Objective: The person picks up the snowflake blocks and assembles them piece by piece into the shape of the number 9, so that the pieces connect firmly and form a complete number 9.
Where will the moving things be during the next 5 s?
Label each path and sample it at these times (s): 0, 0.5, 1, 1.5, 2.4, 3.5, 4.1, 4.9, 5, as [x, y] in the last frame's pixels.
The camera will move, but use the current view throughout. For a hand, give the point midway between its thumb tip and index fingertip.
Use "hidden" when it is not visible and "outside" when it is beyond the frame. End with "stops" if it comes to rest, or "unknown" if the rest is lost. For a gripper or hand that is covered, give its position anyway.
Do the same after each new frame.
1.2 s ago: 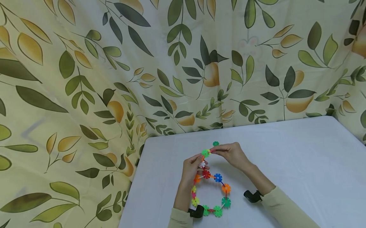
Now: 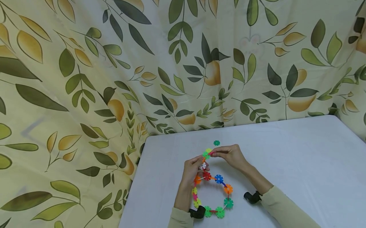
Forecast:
left hand: [211, 157] [210, 155] [211, 156] [210, 155] [210, 153] [211, 155] [208, 153] [210, 149] [212, 149]
right hand: [219, 153] [218, 152] [216, 149] [217, 152] [223, 146] [223, 151] [221, 143] stops

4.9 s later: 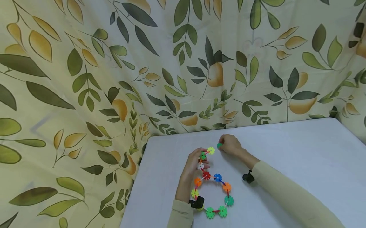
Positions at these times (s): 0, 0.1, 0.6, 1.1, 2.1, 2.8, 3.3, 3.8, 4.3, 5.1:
multicolored snowflake block ring assembly: [212, 194] [212, 195] [212, 195] [213, 195] [213, 195] [214, 197] [216, 198] [217, 198] stops
dark green snowflake block: [220, 146] [219, 146] [219, 146] [218, 150] [216, 150] [218, 152] [219, 153] [219, 153] [220, 153] hidden
left hand: [212, 150] [214, 149] [215, 149] [215, 148] [215, 148] [217, 149] [217, 150] [218, 150] stops
right hand: [225, 146] [226, 146] [226, 146] [226, 151] stops

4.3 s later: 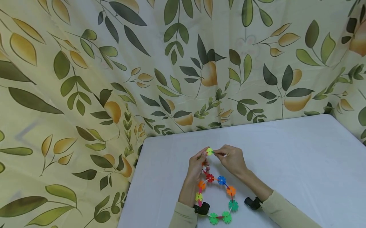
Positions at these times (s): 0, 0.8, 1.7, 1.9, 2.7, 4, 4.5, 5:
multicolored snowflake block ring assembly: [216, 199] [216, 199] [216, 200] [217, 200] [215, 199] [199, 168] [199, 159] [201, 153]
light green snowflake block: hidden hidden [208, 158] [210, 158] [216, 157] [226, 147] [232, 152] [235, 158]
pink snowflake block: hidden hidden [214, 157] [215, 156] [221, 157] [230, 151] [234, 157] [235, 164]
yellow snowflake block: [210, 151] [211, 151] [218, 155] [221, 155] [226, 156] [233, 155] [235, 163] [233, 170]
dark green snowflake block: [215, 153] hidden hidden [227, 158] [232, 161] [233, 162] [232, 168] [229, 174]
left hand: [214, 149] [216, 150] [209, 167] [207, 176] [207, 195] [190, 164] [190, 153] [192, 144]
right hand: [220, 153] [220, 152] [227, 154] [229, 154] [235, 155] [242, 155] [241, 158] [241, 165]

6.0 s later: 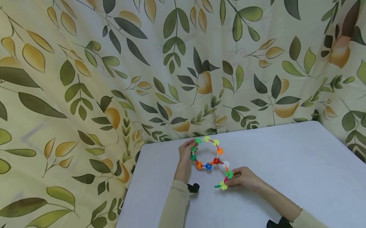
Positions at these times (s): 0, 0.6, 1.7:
multicolored snowflake block ring assembly: [206, 153] [212, 150] [214, 148]
yellow snowflake block: [223, 185] [220, 184] [217, 179]
dark green snowflake block: [217, 186] [214, 183] [211, 177]
left hand: [202, 140] [207, 140] [210, 136]
right hand: [233, 180] [230, 178] [231, 169]

